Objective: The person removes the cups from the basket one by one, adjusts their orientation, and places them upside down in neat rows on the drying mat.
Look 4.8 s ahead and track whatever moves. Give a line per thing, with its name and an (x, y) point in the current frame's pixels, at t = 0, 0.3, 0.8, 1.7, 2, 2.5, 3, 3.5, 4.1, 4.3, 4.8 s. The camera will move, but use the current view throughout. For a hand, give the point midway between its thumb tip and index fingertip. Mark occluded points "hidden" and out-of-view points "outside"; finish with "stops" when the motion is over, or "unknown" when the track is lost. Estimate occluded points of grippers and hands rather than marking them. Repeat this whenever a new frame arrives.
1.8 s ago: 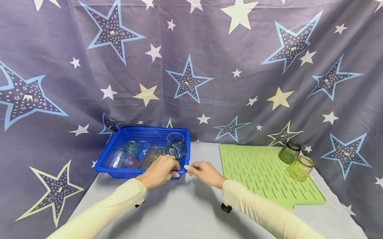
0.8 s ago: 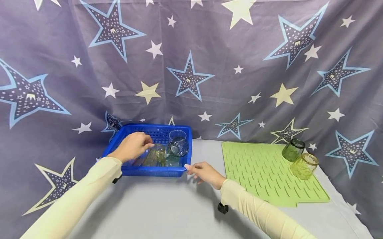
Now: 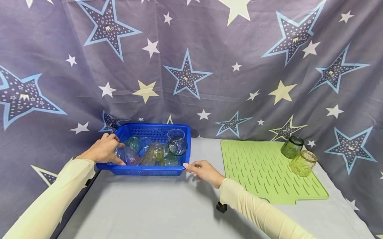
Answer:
clear blue-tinted cup: (119, 156) (120, 155) (121, 152) (126, 147) (133, 145) (146, 146) (158, 151) (166, 154) (173, 156) (176, 156) (182, 158)
left hand: (122, 156) (119, 157) (112, 143) (113, 140) (120, 140) (134, 143) (145, 148) (154, 151) (161, 152) (163, 153) (168, 154)
right hand: (181, 167) (181, 167) (181, 167) (181, 168) (181, 167) (181, 168) (181, 168) (181, 168) (182, 167) (184, 165) (186, 155)

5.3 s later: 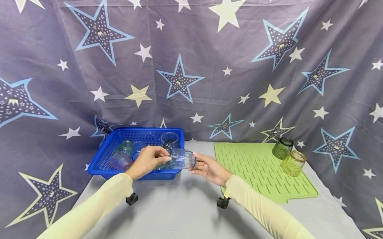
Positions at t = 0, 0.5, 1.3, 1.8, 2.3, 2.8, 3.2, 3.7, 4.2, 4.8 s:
clear blue-tinted cup: (182, 159) (195, 156) (218, 160) (243, 164) (269, 174) (289, 178) (303, 181) (306, 181) stops
left hand: (166, 158) (174, 170) stops
right hand: (187, 155) (199, 153) (220, 153) (244, 155) (268, 164) (287, 165) (300, 168) (301, 169) (303, 168) (301, 158)

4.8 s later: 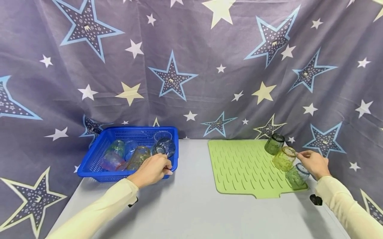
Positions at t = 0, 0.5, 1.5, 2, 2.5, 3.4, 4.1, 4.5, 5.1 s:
left hand: (167, 170) (167, 169) (165, 172) (165, 171) (165, 171) (117, 146) (106, 153) (105, 157) (104, 156)
right hand: (292, 153) (269, 149) (207, 160) (184, 168) (169, 170) stops

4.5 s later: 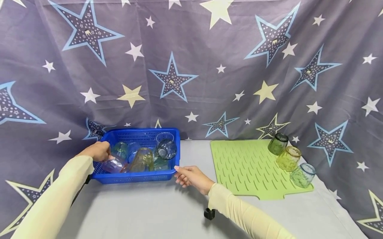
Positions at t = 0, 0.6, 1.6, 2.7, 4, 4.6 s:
clear pink cup: (114, 164) (115, 162) (120, 146) (140, 144) (160, 151) (168, 156)
left hand: (108, 158) (107, 157) (110, 142) (128, 143) (145, 150) (156, 156)
right hand: (171, 172) (170, 172) (170, 172) (170, 172) (174, 166) (175, 155)

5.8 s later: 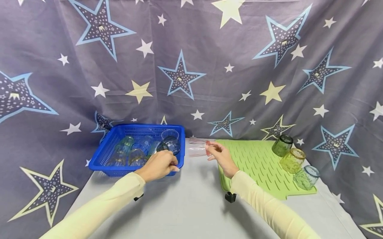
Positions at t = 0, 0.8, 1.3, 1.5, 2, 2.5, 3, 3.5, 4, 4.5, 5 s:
clear pink cup: (199, 148) (232, 146) (249, 145) (256, 146) (263, 146) stops
right hand: (202, 144) (229, 138) (249, 136) (253, 137) (258, 139) (259, 139) (260, 140) (262, 141) (260, 140) (261, 140) (255, 136)

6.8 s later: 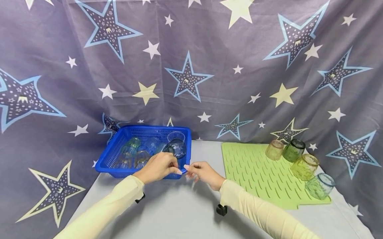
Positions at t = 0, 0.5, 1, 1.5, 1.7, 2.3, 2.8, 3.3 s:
left hand: (175, 169) (142, 146) (127, 145) (122, 149) (123, 147) (125, 142) (127, 142) (120, 137)

